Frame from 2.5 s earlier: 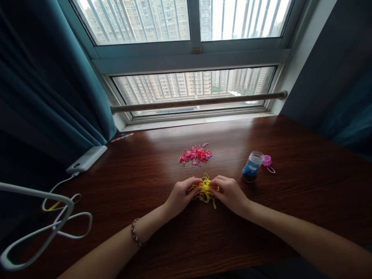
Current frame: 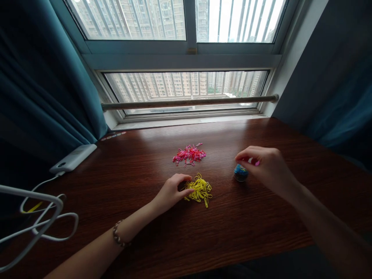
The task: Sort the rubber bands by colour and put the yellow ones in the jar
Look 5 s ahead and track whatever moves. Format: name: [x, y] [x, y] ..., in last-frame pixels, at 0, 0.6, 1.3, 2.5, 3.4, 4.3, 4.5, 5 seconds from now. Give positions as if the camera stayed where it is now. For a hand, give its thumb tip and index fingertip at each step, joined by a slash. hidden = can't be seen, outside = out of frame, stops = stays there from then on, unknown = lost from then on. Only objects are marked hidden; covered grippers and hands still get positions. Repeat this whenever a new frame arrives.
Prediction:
bunch of yellow rubber bands: hidden [190, 188] [185, 175] [197, 178] [201, 161] [247, 156] [248, 155] [245, 163]
left hand: [193, 190]/[193, 180] [190, 190]/[191, 191] [188, 178]/[186, 177] [196, 181]/[200, 179] [201, 162]/[201, 159] [250, 156]/[256, 155] [250, 155]/[256, 150] [253, 152]/[252, 150]
right hand: [238, 161]/[235, 164] [201, 189]/[198, 187] [199, 190]/[196, 181] [200, 185]/[197, 185] [197, 202]/[195, 193] [197, 201]/[197, 197] stops

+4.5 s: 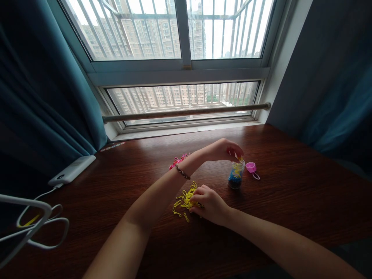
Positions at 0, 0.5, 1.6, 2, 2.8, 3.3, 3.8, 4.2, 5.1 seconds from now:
bunch of yellow rubber bands: [239, 163] [237, 171] [237, 171] [237, 171] [237, 171] hidden hidden hidden hidden
bunch of yellow rubber bands: hidden hidden hidden [194, 197] [238, 148] [239, 156] [237, 164] [237, 165] [238, 170]
left hand: [240, 163]/[246, 158] [242, 160]/[242, 158] [239, 161]/[241, 158] [206, 171]/[207, 171] [184, 184]/[186, 187] stops
right hand: [191, 210]/[191, 206] [191, 209]/[192, 207] [191, 209]/[192, 207] [194, 203]/[193, 205] [236, 148]/[237, 144] [239, 156]/[239, 155] [240, 161]/[236, 162] [239, 161]/[238, 161] [245, 155]/[243, 156]

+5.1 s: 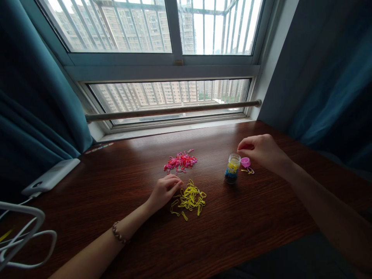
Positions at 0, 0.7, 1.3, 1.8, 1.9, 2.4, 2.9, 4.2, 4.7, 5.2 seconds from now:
single yellow rubber band: [244, 170] [244, 170] [243, 178] [200, 199] hidden hidden hidden hidden hidden hidden
left hand: [182, 183]/[183, 187] [182, 183]/[183, 187] [170, 220]/[175, 197] [179, 208]/[178, 202] [180, 205]/[179, 202] [183, 200]/[181, 200] [178, 217]/[174, 211] [186, 211]/[184, 210] [183, 202]/[181, 205] [186, 209]/[186, 212]
right hand: [241, 150]/[238, 151] [248, 171]/[249, 172] [245, 177]/[245, 180] [200, 201]/[200, 200] [198, 201]/[198, 197] [199, 199]/[199, 199] [198, 200]/[198, 201] [198, 202]/[197, 203] [198, 203]/[196, 201] [195, 213]/[192, 213]

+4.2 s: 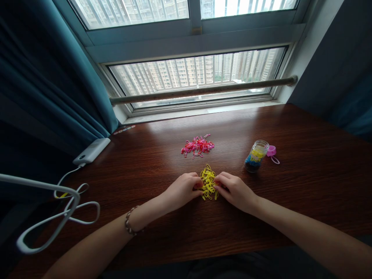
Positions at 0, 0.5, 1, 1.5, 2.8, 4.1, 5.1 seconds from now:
bunch of yellow rubber bands: hidden hidden hidden [204, 190] [221, 144] [260, 149] [260, 149]
left hand: [204, 192]/[202, 191] [201, 184]/[199, 186] [204, 191]/[204, 194] [202, 202]/[208, 193] [224, 149]/[223, 145] [266, 142]/[268, 141] [203, 166]/[203, 166]
right hand: [216, 186]/[215, 186] [216, 186]/[214, 185] [214, 195]/[210, 195] [215, 192]/[212, 193] [214, 196]/[212, 194] [213, 195]/[215, 195] [220, 181]/[218, 183]

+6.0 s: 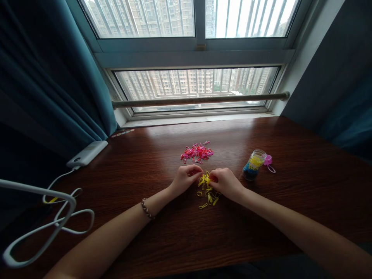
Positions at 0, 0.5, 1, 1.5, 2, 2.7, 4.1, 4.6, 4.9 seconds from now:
bunch of yellow rubber bands: [206, 178] [214, 176] [244, 154] [257, 151] [258, 155] [258, 157] [258, 157] [258, 157] hidden
left hand: [203, 174]/[203, 173] [203, 174]/[202, 174] [203, 174]/[203, 174] [203, 173]/[202, 174] [203, 173]/[202, 174] [206, 181]/[212, 171] [203, 185]/[204, 187] [202, 184]/[202, 185] [203, 178]/[203, 178]
right hand: [212, 181]/[211, 182] [219, 177]/[217, 179] [246, 155]/[246, 154] [263, 151]/[261, 151] [260, 150]/[256, 151] [259, 150]/[256, 151] [226, 184]/[225, 186] stops

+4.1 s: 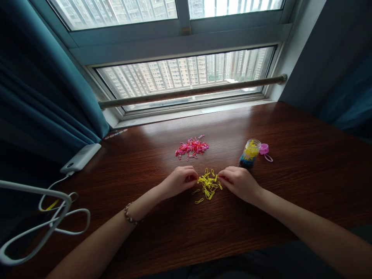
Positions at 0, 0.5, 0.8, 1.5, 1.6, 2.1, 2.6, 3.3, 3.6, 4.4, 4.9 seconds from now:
bunch of yellow rubber bands: [199, 179] [197, 180] [199, 173] [201, 175] [199, 175] [194, 182] [196, 184] [198, 177] [198, 176] [252, 135] [255, 143]
left hand: [197, 181]/[198, 183] [196, 180]/[197, 181] [198, 173]/[198, 174] [199, 175]/[199, 176] [198, 175]/[197, 177] [195, 181]/[196, 181] [195, 183]/[195, 186] [196, 175]/[202, 176] [195, 174]/[198, 176] [251, 133]/[253, 135] [258, 140]/[260, 144]
right hand: [220, 178]/[220, 180] [220, 178]/[219, 180] [220, 179]/[218, 181] [219, 179]/[219, 181] [220, 178]/[219, 181] [220, 178]/[219, 181] [219, 178]/[220, 181] [219, 180]/[219, 183] [220, 180]/[220, 183] [207, 199]/[204, 190] [207, 199]/[204, 190]

